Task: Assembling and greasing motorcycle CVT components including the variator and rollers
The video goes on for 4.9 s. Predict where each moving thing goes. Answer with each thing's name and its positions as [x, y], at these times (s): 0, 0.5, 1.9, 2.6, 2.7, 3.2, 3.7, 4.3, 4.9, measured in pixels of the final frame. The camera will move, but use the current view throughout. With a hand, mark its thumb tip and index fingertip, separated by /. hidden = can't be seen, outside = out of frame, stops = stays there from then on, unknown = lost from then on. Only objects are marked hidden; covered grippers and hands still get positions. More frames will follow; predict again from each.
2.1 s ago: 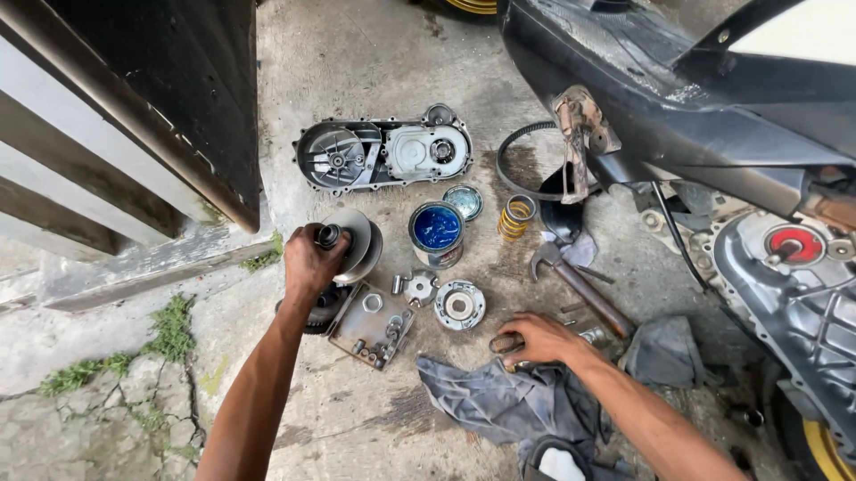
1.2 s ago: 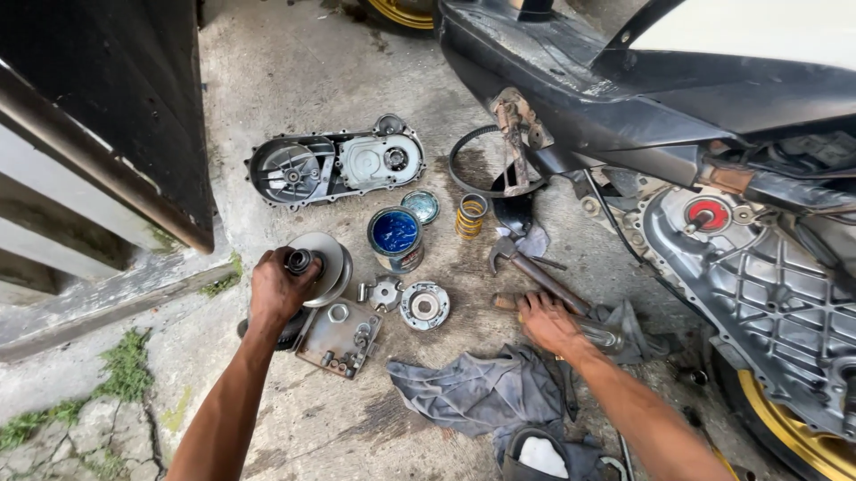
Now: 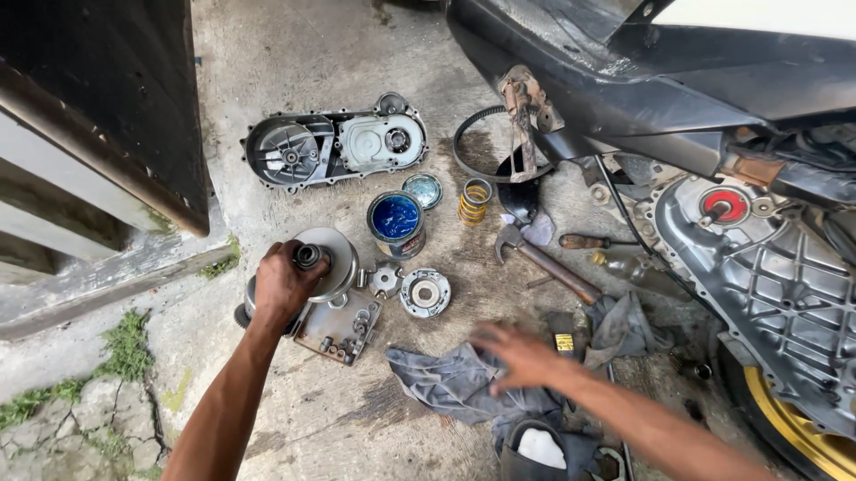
silver driven pulley: [322, 262] [328, 262] [361, 275] [430, 362] [426, 358] [421, 358] [419, 342] stops
large blue-grey rag: [468, 383] [502, 378] [416, 365] [457, 381] [455, 378] stops
round metal clutch shoe plate: [424, 293] [424, 293] [424, 293] [424, 293] [424, 293] [424, 293] [424, 293] [424, 284] [441, 285]
left hand: [326, 263]/[304, 253] [334, 263]/[310, 254] [367, 277]/[344, 266] [433, 381]/[421, 351] [429, 374]/[416, 350] [450, 388]/[392, 348] [436, 370]/[394, 330] [442, 378]/[396, 328] [445, 384]/[392, 334]
right hand: [483, 400]/[464, 334] [483, 335]/[470, 332] [432, 349]/[442, 338] [464, 337]/[463, 335] [465, 334]/[463, 334] [438, 343]/[441, 338] [438, 329]/[443, 326] [443, 292]/[458, 280] [474, 233]/[491, 205]

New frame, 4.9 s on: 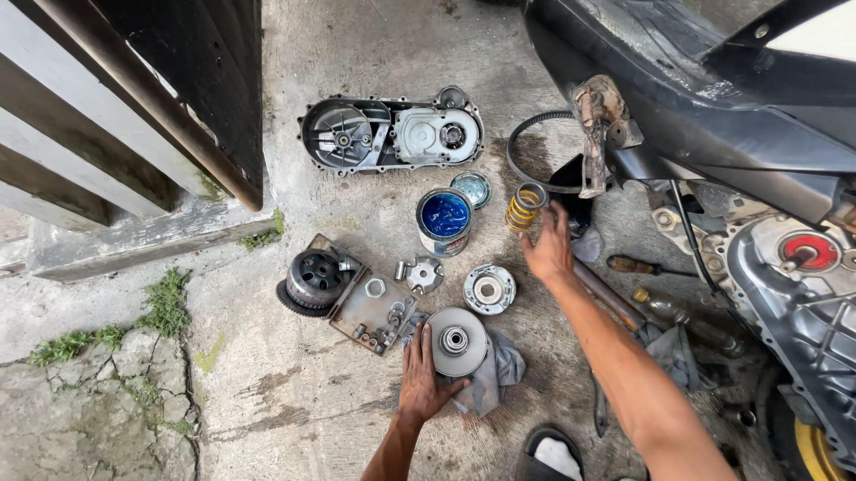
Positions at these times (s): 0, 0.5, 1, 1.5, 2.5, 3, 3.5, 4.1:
yellow coil spring: [524, 208] [499, 183] [481, 188] [503, 176] [450, 311] [466, 315] [456, 334] [465, 332]
left hand: [474, 384]/[426, 326] [462, 370]/[428, 327] [433, 375]/[405, 346] [416, 316]/[400, 299] [439, 247]/[460, 278] [429, 296]/[424, 295] [428, 314]/[432, 294] [483, 363]/[471, 308]
right hand: [523, 235]/[546, 208] [526, 226]/[532, 196] [496, 212]/[502, 185] [514, 188]/[520, 187] [453, 291]/[450, 247] [468, 314]/[464, 284] [477, 344]/[454, 311] [511, 288]/[513, 284]

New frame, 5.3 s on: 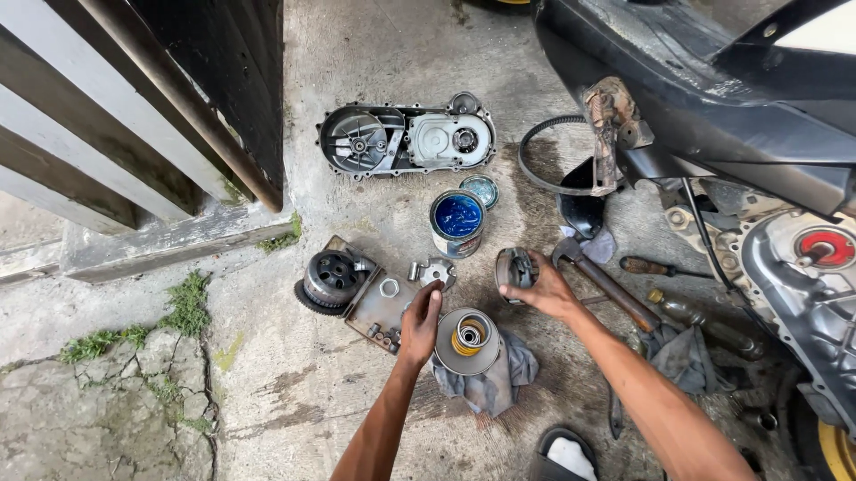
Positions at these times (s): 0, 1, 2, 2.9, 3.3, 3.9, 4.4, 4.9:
round metal clutch shoe plate: [515, 273] [481, 321] [476, 335] [471, 342] [467, 345] [470, 342] [472, 338] [469, 344]
left hand: [437, 293]/[441, 282] [467, 298]/[469, 285] [460, 305]/[457, 305] [434, 319]/[444, 348] [431, 319]/[441, 346] [447, 320]/[445, 318] [441, 305]/[439, 337] [440, 318]/[440, 338]
right hand: [522, 262]/[519, 254] [477, 362]/[487, 292] [494, 300]/[493, 314] [478, 303]/[484, 328] [487, 310]/[488, 331] [499, 312]/[493, 333] [482, 285]/[491, 311] [484, 309]/[481, 334]

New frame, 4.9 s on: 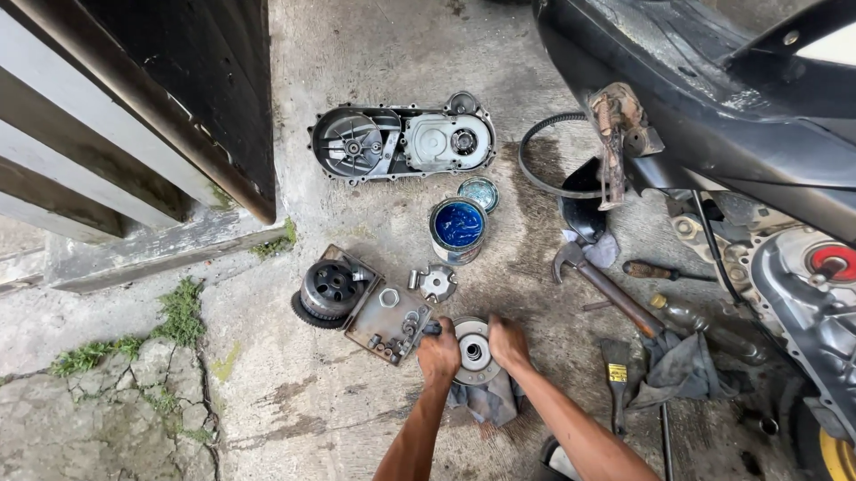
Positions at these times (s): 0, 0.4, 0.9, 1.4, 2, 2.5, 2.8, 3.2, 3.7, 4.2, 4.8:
left hand: [443, 323]/[443, 341] [435, 330]/[439, 345] [430, 330]/[432, 343] [430, 327]/[434, 350] [428, 330]/[434, 342] [432, 331]/[436, 345] [429, 333]/[435, 344] [429, 334]/[435, 344] [428, 336]/[435, 346] [440, 324]/[441, 345] [430, 324]/[434, 338]
right hand: [490, 317]/[485, 340] [499, 328]/[496, 340] [498, 319]/[495, 337] [496, 312]/[490, 335] [496, 324]/[498, 331] [498, 316]/[492, 338] [498, 315]/[494, 336] [501, 316]/[495, 335] [500, 317]/[495, 337] [504, 317]/[499, 337] [496, 321]/[497, 325]

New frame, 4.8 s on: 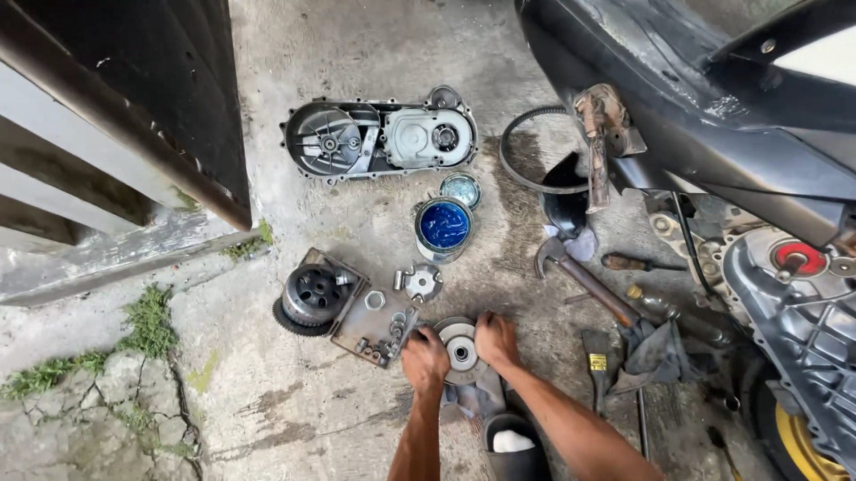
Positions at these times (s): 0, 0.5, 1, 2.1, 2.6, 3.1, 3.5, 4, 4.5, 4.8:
round metal clutch shoe plate: [460, 353] [461, 354] [459, 356] [457, 359] [462, 352] [462, 357] [465, 358] [468, 359] [468, 368] [465, 366]
left hand: [422, 330]/[426, 343] [434, 321]/[431, 345] [437, 321]/[438, 336] [430, 316]/[432, 335] [432, 313]/[436, 334] [447, 316]/[441, 334] [447, 325]/[443, 323] [447, 327]/[442, 321] [470, 341]/[457, 345] [454, 329]/[447, 327]

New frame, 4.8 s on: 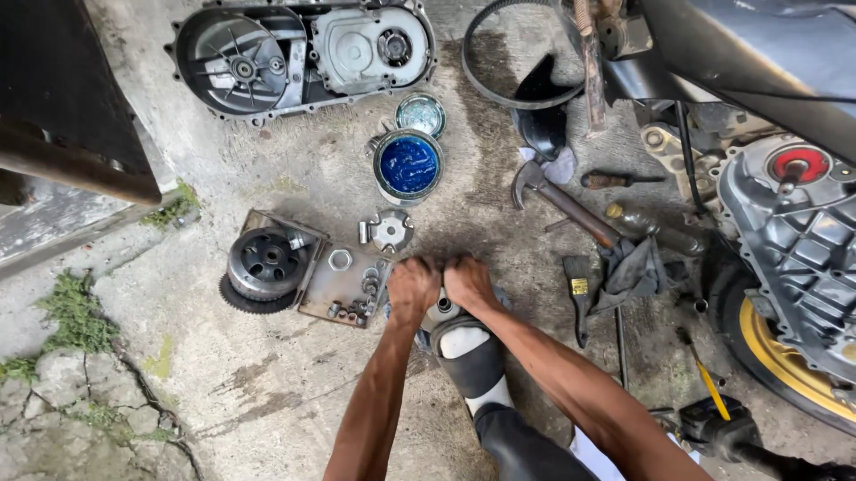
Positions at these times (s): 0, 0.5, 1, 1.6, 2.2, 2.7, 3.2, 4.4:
round metal clutch shoe plate: [444, 305] [444, 303] [447, 298] [447, 300] [458, 292] [452, 304] stops
large silver hex nut: [340, 259] [340, 259] [340, 259] [340, 259] [372, 262] [403, 264] [454, 279] [446, 303]
left hand: [429, 268]/[420, 266] [426, 270]/[422, 265] [443, 254]/[435, 268] [430, 263]/[423, 265] [426, 262]/[419, 260] [436, 276]/[426, 267] [438, 267]/[427, 271] [429, 265]/[423, 272]
right hand: [455, 270]/[459, 274] [459, 266]/[456, 279] [458, 249]/[457, 265] [456, 255]/[455, 267] [352, 261]/[341, 256] [419, 263]/[411, 255] [459, 295]/[466, 273] [440, 316]/[443, 296]

